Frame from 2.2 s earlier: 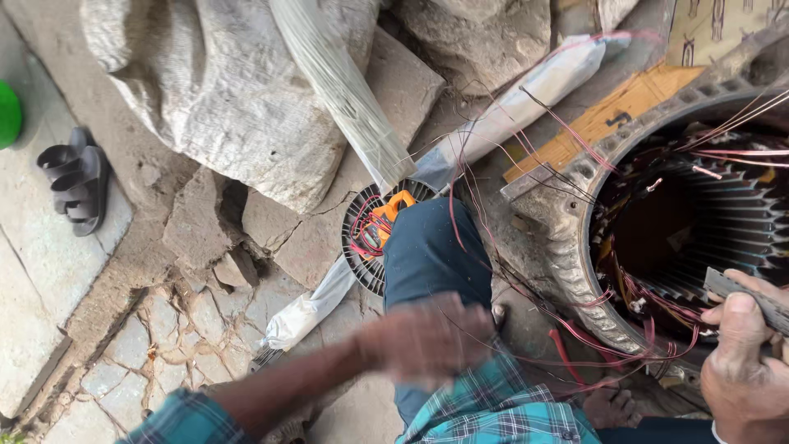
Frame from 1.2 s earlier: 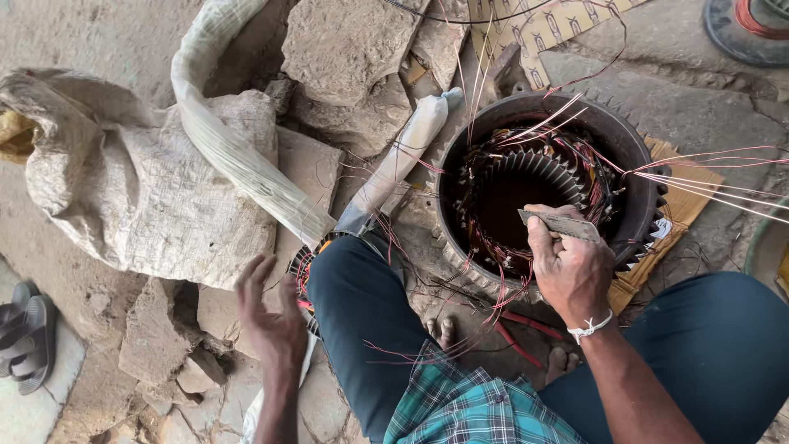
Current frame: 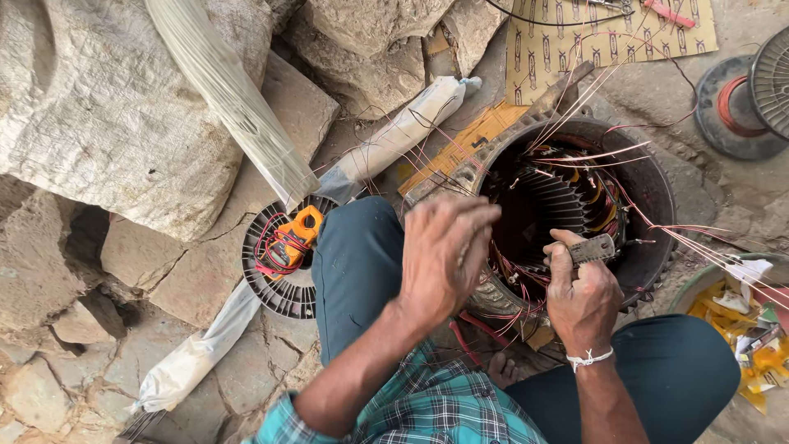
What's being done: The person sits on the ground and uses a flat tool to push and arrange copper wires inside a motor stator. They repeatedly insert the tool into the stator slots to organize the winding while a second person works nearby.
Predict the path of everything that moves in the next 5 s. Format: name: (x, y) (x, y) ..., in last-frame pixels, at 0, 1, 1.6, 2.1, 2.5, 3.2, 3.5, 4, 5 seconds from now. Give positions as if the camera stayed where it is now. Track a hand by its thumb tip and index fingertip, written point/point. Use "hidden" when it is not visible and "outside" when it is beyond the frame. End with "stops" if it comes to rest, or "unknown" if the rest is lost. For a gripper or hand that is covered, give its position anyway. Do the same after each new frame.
flat metal saw-blade scraper: (584, 252) (589, 239) (544, 196) (507, 227) (507, 253) (582, 261) (601, 271) (597, 270) (604, 278)
thin copper lead wire: hidden hidden hidden hidden hidden hidden (497, 303) (500, 297) (490, 280)
left hand: (487, 233)/(496, 208) (511, 128)/(507, 121) (506, 129)/(502, 119) (509, 124)/(507, 119) (507, 122)/(506, 117) (477, 186)/(470, 178) (496, 323)/(486, 309) (501, 314)/(503, 314) (487, 287)/(491, 293)
right hand: (559, 246)/(552, 236) (557, 229)/(544, 226) (520, 207)/(510, 193) (509, 231)/(494, 218) (512, 252)/(501, 237) (572, 244)/(567, 232) (580, 243)/(572, 230) (577, 247)/(567, 234) (577, 251)/(569, 238)

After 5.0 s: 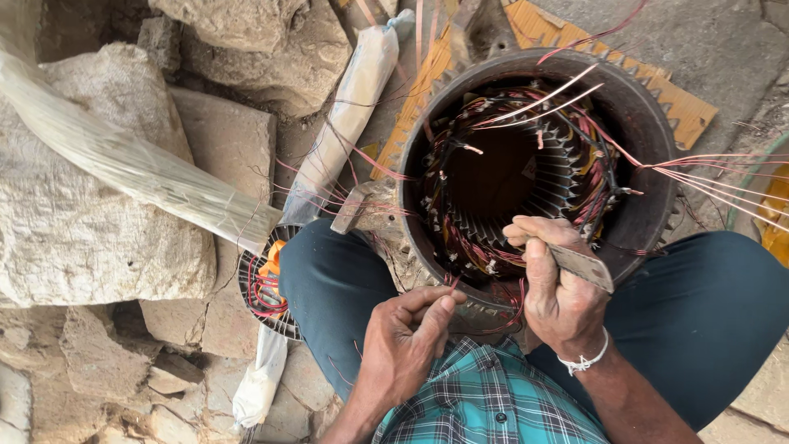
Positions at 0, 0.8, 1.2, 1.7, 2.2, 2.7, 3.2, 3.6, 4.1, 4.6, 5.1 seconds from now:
flat metal saw-blade scraper: (572, 261) (572, 244) (581, 241) (498, 284) (502, 268) (513, 257) (496, 240) (499, 241) (514, 237) (496, 241) (496, 258)
thin copper lead wire: (452, 287) (486, 317) (470, 301) (465, 286) (465, 286) (457, 270) (450, 286) (462, 264) (450, 256) (449, 250) (465, 253)
left hand: (448, 300)/(462, 297) (484, 331)/(496, 322) (471, 307)/(470, 304) (459, 301)/(451, 285) (461, 302)/(456, 284) (449, 291)/(440, 274) (475, 314)/(450, 263) (484, 271)/(477, 244) (466, 263)/(468, 245) (460, 257)/(460, 241) (472, 263)/(469, 245)
right hand: (533, 236)/(520, 221) (537, 224)/(523, 209) (552, 239)/(527, 218) (488, 291)/(478, 273) (483, 272)/(484, 254) (484, 258)/(487, 248) (485, 248)/(491, 234) (487, 249)/(492, 233) (494, 245)/(496, 227) (485, 250)/(493, 236) (476, 263)/(486, 238)

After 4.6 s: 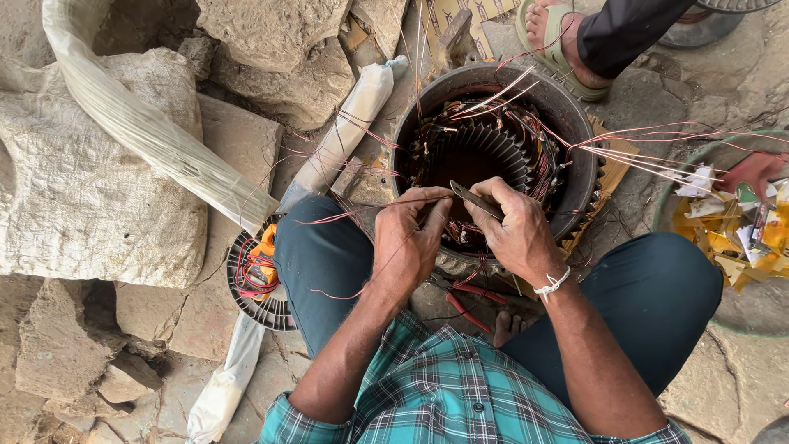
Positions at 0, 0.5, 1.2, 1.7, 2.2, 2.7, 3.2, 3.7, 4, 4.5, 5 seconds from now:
flat metal saw-blade scraper: (476, 200) (475, 215) (480, 195) (485, 194) (486, 198) (507, 190) (525, 179) (522, 162) (528, 173) (548, 157) (557, 170)
thin copper lead wire: (438, 199) (451, 204) (461, 216) (461, 214) (466, 204) (474, 201) (436, 250) (481, 257) (490, 246) hidden hidden
left hand: (447, 203)/(447, 194) (457, 205)/(454, 192) (473, 224)/(477, 208) (473, 219)/(472, 198) (465, 212)/(459, 189) (464, 216)/(473, 190) (440, 249)/(416, 238) (475, 281)/(484, 251) (480, 258)/(490, 247) (420, 274)/(435, 267) (388, 318)/(397, 303)
right hand: (466, 206)/(473, 197) (459, 218)/(468, 200) (468, 201)/(472, 190) (474, 206)/(469, 192) (473, 213)/(471, 199) (497, 200)/(485, 183) (513, 188)/(500, 173) (509, 178)/(496, 163) (511, 186)/(499, 169) (534, 166)/(512, 173) (557, 167)/(517, 180)

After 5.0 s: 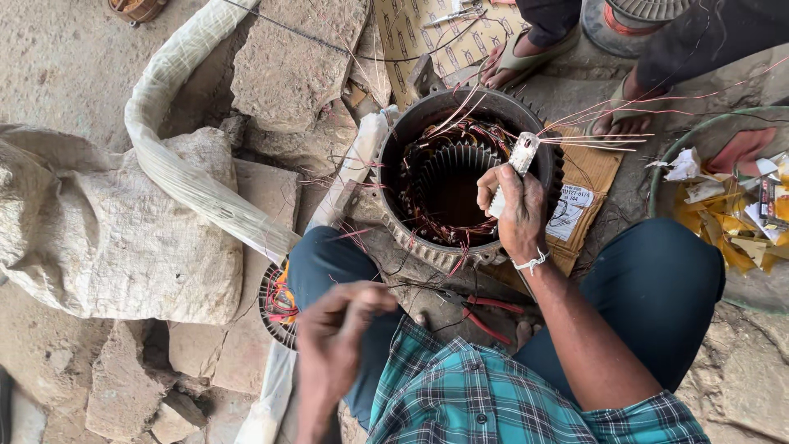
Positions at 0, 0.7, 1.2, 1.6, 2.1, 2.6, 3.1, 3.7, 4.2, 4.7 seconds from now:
flat metal saw-blade scraper: (514, 173) (512, 175) (502, 177) (495, 166) (498, 165) (479, 157) (420, 171) (440, 164) (468, 93) (445, 113)
grey ribbed wire spool: (281, 306) (281, 306) (281, 306) (291, 339) outside hidden hidden hidden hidden hidden
orange clamp meter with red leads: (284, 294) (284, 294) (284, 294) (282, 319) outside hidden hidden hidden hidden hidden
left hand: (369, 293)/(380, 286) (366, 316)/(368, 306) (296, 341)/(287, 350) (287, 374)/(281, 368) outside (313, 337)/(312, 335) (357, 192)/(355, 193) (360, 196)/(360, 198) (336, 215)/(339, 216) (266, 256)/(272, 256)
right hand: (511, 168)/(485, 187) (506, 167)/(487, 193) (497, 170)/(479, 190) (487, 164)/(476, 187) (487, 160)/(476, 182) (463, 161)/(447, 184) (417, 173)/(419, 181) (412, 160)/(414, 169) (457, 102)/(447, 127) (439, 121)/(438, 145)

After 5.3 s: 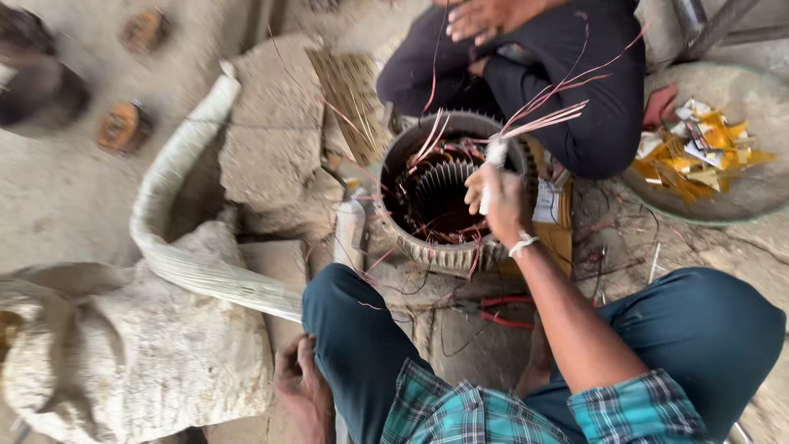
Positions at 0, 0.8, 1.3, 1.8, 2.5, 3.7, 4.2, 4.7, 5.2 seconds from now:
flat metal saw-blade scraper: (492, 170) (552, 327) (577, 329) (565, 320) (550, 326) (532, 325) (510, 305) (471, 326) (512, 329)
thin copper lead wire: hidden (441, 310) (469, 324) (469, 324) (469, 324) (451, 324) (460, 362) (438, 376) (420, 392)
left hand: (306, 343)/(309, 337) (440, 322)/(437, 298) (424, 207)/(426, 203) (427, 230)/(426, 220) (452, 301)/(461, 271) (439, 318)/(450, 317) (452, 372)/(462, 375) (433, 383)/(444, 389) (421, 395)/(433, 401)
right hand: (487, 167)/(471, 188) (548, 320)/(519, 319) (575, 317)/(536, 318) (568, 310)/(529, 313) (550, 314)/(517, 318) (514, 321)/(506, 308) (493, 311)/(489, 296) (456, 323)/(450, 308) (485, 337)/(477, 326)

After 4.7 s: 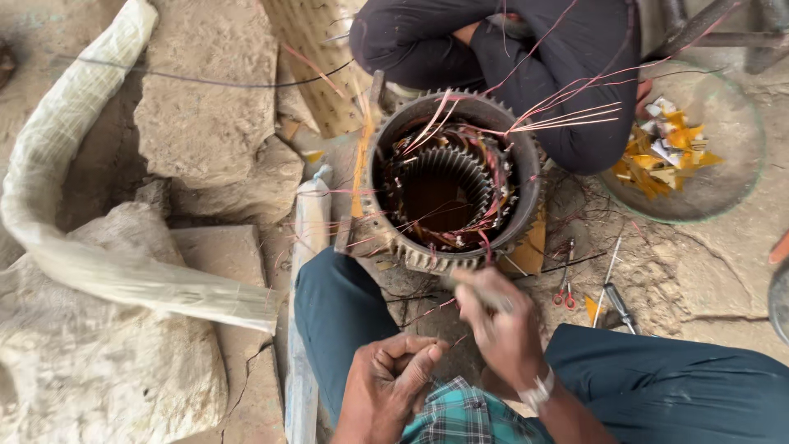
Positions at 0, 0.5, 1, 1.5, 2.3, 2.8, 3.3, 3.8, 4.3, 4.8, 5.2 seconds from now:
flat metal saw-blade scraper: (481, 290) (507, 292) (505, 296) (475, 245) (537, 246) (524, 245) (519, 254) (475, 262) (462, 330) (501, 242) (478, 277)
thin copper lead wire: (446, 343) (434, 361) (423, 354) (415, 329) (411, 329) (428, 289) (421, 289) (444, 294) (418, 319) (456, 328) (482, 365)
left hand: (438, 350)/(446, 355) (431, 363)/(439, 369) (422, 357)/(429, 361) (403, 345)/(407, 349) (399, 336)/(392, 317) (412, 296)/(415, 277) (394, 263)/(413, 260) (438, 325)/(448, 310) (417, 320)/(427, 308) (430, 343)/(442, 329) (460, 377)/(477, 355)
right hand: (466, 287)/(456, 271) (479, 300)/(469, 290) (477, 295)/(467, 279) (457, 269)/(447, 255) (516, 255)/(511, 240) (505, 247)/(490, 238) (495, 260)/(491, 246) (455, 272)/(452, 262) (435, 305)/(427, 293) (480, 254)/(475, 239) (468, 288)/(458, 272)

